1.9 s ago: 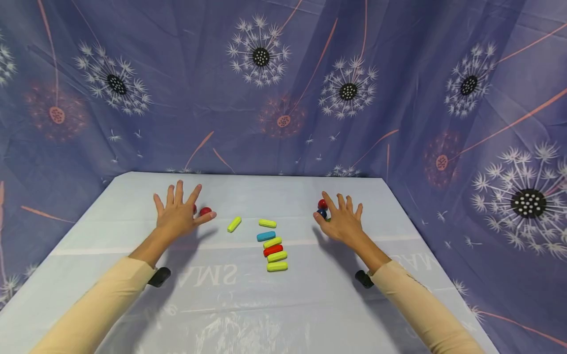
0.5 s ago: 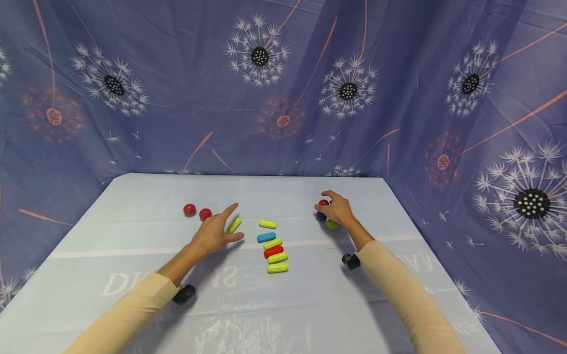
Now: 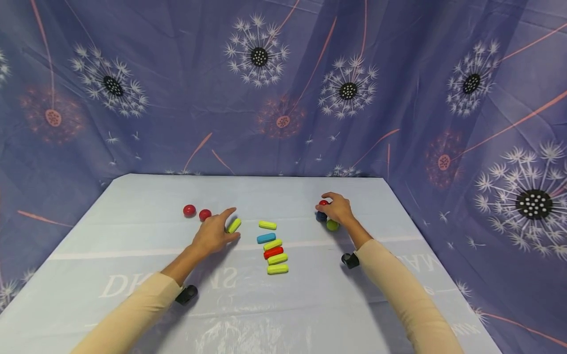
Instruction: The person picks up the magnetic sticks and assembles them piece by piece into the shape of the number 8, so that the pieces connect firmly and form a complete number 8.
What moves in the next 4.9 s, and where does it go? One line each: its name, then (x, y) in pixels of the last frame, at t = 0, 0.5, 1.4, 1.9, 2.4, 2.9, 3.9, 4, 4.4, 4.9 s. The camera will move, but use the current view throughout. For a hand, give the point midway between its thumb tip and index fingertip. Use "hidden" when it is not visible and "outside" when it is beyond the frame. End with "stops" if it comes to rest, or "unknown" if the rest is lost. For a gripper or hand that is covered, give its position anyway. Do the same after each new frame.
yellow magnetic stick: (234, 225) (234, 225) (234, 221) (243, 214) (251, 211) (259, 211) (264, 210) stops
red magnetic ball: (323, 204) (322, 204) (319, 201) (301, 203) (289, 207) (282, 208) stops
left hand: (235, 223) (231, 223) (230, 224) (237, 217) (245, 212) (253, 210) stops
right hand: (321, 201) (322, 203) (319, 200) (300, 203) (287, 206) (280, 208) (277, 210) stops

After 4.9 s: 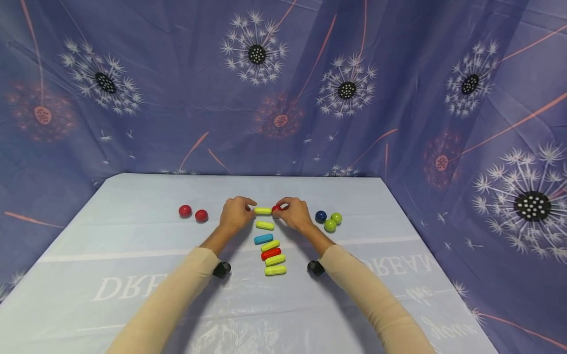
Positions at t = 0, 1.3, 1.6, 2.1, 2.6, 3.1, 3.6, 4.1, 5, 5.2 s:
red magnetic ball: (201, 216) (201, 216) (201, 216) (202, 215) (203, 215) (224, 211) (243, 211) (248, 211) stops
left hand: (254, 209) (204, 212) (201, 214) (201, 215) (203, 214) (225, 212) (244, 212) stops

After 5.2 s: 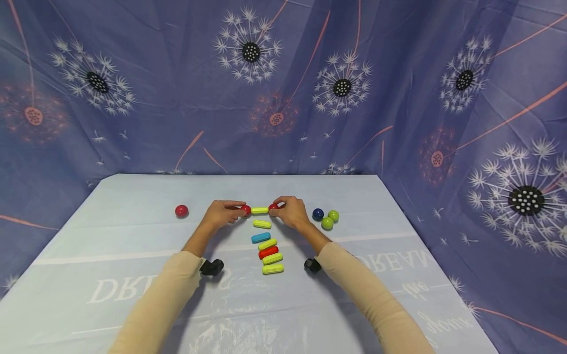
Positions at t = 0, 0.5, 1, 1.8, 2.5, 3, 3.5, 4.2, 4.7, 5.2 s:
yellow magnetic stick: (262, 224) (262, 224) (262, 224) (262, 224) (262, 224) (259, 223) (259, 223) (256, 222) (254, 220) (251, 219)
right hand: (270, 210) (270, 209) (270, 209) (264, 215) (258, 222) (258, 224) (258, 225) (254, 222) (251, 220) (247, 218)

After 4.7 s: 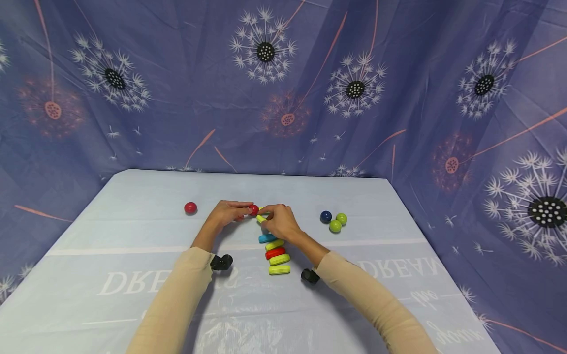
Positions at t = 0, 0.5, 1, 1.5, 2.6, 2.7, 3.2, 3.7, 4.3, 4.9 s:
right hand: (259, 220) (255, 218) (253, 218) (252, 218) (252, 218) (252, 219) (251, 221) (250, 222) (249, 222) (257, 207)

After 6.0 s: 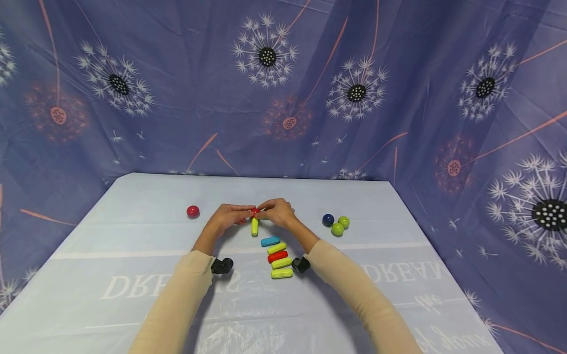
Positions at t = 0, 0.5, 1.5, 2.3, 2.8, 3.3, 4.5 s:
left hand: (252, 211) (252, 211) (246, 210) (217, 202) (194, 203) (192, 209) (191, 209)

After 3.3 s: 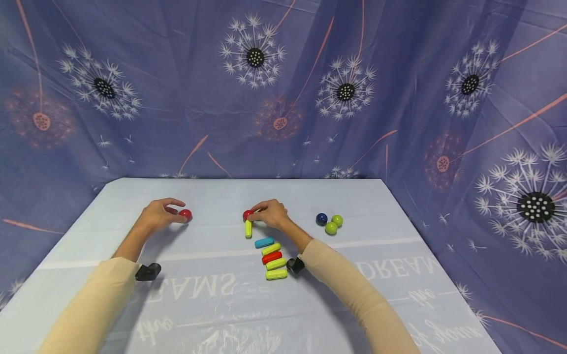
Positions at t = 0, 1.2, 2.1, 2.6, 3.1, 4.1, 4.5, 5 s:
red magnetic ball: (185, 215) (185, 214) (192, 211) (215, 209) (227, 212) (236, 221) (238, 232) (246, 241)
left hand: (184, 213) (183, 213) (192, 211) (215, 209) (228, 211) (236, 222) (239, 232) (247, 243)

